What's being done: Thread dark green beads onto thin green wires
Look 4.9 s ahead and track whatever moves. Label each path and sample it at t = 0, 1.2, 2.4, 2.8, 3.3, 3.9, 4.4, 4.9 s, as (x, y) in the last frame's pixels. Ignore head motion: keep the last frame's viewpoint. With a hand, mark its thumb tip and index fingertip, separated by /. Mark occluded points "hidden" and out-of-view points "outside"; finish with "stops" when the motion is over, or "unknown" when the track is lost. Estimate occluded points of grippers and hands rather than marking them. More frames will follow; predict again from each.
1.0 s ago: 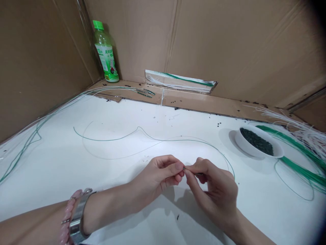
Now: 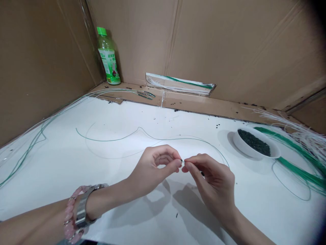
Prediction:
thin green wire paired with a white strand: (178, 139) (179, 139) (178, 138) (178, 138) (178, 138) (179, 136) (193, 138) (208, 145)
dark green bead: (182, 161) (182, 164) (182, 167) (182, 166) (181, 165) hidden hidden hidden
left hand: (183, 163)/(180, 165) (180, 164)/(181, 169) (180, 167)/(183, 171) (178, 167)/(181, 171) (180, 164)/(182, 168) (174, 157)/(174, 164) (208, 116)/(201, 120) (220, 129)/(218, 125)
right hand: (187, 165)/(185, 168) (190, 168)/(186, 172) (191, 168)/(189, 176) (189, 169)/(187, 174) (186, 167)/(184, 171) (182, 172)/(178, 164) (210, 150)/(212, 161) (232, 152)/(227, 164)

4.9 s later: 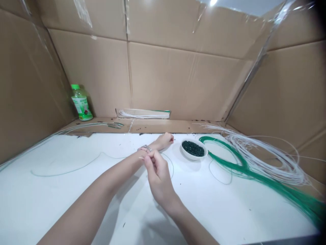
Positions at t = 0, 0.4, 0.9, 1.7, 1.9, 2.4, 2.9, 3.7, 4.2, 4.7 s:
thin green wire paired with a white strand: (131, 156) (130, 156) (133, 157) (123, 158) stops
left hand: (174, 143)/(174, 141) (176, 141)/(175, 138) (135, 155)/(135, 155) (129, 174)/(129, 173) (129, 173)/(128, 174) (127, 172)/(129, 172) stops
right hand: (147, 157)/(146, 165) (143, 158)/(142, 163) (140, 162)/(140, 164) (132, 171)/(132, 173) (130, 174)/(130, 176) (134, 170)/(133, 173) (131, 173)/(129, 176) stops

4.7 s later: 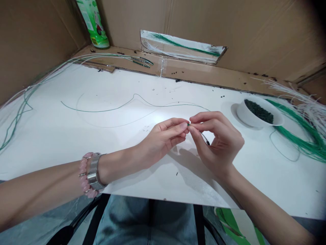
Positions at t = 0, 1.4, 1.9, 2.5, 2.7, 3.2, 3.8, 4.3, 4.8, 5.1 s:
thin green wire paired with a white strand: (179, 105) (180, 104) (181, 105) (181, 105) (181, 105) (180, 104) (181, 105) (188, 100) (227, 102) (244, 110)
left hand: (188, 123)/(190, 125) (190, 124)/(189, 126) (187, 125)/(187, 129) (187, 123)/(187, 125) (188, 126)/(188, 127) (185, 123)/(185, 125) (183, 121)/(182, 127) (180, 120)/(177, 124) (230, 84)/(219, 89) (226, 97)/(223, 95)
right hand: (192, 129)/(192, 133) (194, 129)/(193, 134) (194, 129)/(191, 134) (191, 130)/(190, 130) (191, 131)/(190, 132) (191, 129)/(191, 131) (186, 129)/(187, 124) (190, 137)/(185, 128) (231, 113)/(227, 119) (254, 110)/(250, 117)

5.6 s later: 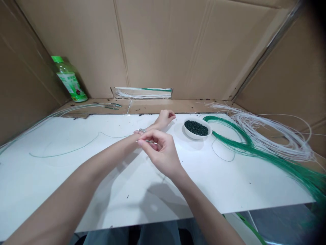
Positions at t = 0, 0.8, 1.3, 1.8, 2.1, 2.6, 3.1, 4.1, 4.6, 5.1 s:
thin green wire paired with a white strand: (133, 135) (124, 131) (123, 130) (122, 131) (123, 131) (123, 131) (124, 132) (125, 132) (125, 132) (128, 132)
left hand: (176, 116)/(175, 117) (130, 147)/(133, 146) (131, 145)/(131, 148) (128, 146)/(130, 148) (128, 146)/(130, 148) (132, 146)/(134, 147) (131, 144)/(133, 146) (132, 147)/(133, 148) (133, 146)/(134, 147) (133, 147)/(136, 150)
right hand: (139, 143)/(139, 144) (137, 148)/(134, 150) (138, 149)/(133, 149) (135, 150)/(130, 152) (135, 150)/(131, 152) (136, 149)/(131, 152) (137, 147)/(133, 148) (136, 149)/(135, 153) (136, 150)/(136, 153) (140, 149)/(140, 154)

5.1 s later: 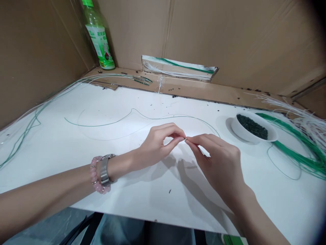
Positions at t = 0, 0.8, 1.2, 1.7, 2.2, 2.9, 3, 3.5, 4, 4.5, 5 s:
thin green wire paired with a white strand: (176, 116) (176, 116) (176, 116) (177, 116) (179, 116) (206, 113) (208, 116) (212, 117) (216, 117) (172, 110) (170, 111)
dark green bead: hidden hidden hidden hidden hidden hidden hidden hidden hidden (177, 130) (179, 137)
left hand: (182, 137)/(186, 142) (183, 137)/(186, 140) (184, 138)/(186, 141) (185, 139)/(185, 141) (177, 137)/(178, 140) (221, 88)/(217, 99) (224, 100)/(220, 100) (228, 109)/(226, 106) (206, 127)/(197, 126) (178, 133)/(176, 131) (180, 139)/(180, 140)
right hand: (192, 142)/(189, 147) (192, 142)/(188, 145) (191, 143)/(191, 149) (188, 142)/(187, 141) (188, 143)/(187, 144) (230, 118)/(223, 123) (232, 119)/(228, 123) (237, 122)/(229, 123) (227, 120)/(226, 125) (187, 139)/(186, 143) (186, 143)/(188, 149)

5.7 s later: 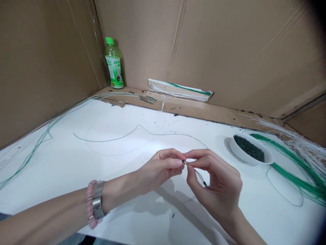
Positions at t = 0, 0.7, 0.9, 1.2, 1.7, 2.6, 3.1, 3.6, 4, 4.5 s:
right hand: (188, 167)/(190, 172) (189, 169)/(189, 174) (189, 168)/(189, 172) (189, 167)/(187, 170) (189, 163)/(187, 167) (190, 166)/(188, 169) (190, 165)/(187, 168) (190, 165)/(187, 169) (190, 164)/(187, 167) (182, 161)/(181, 163)

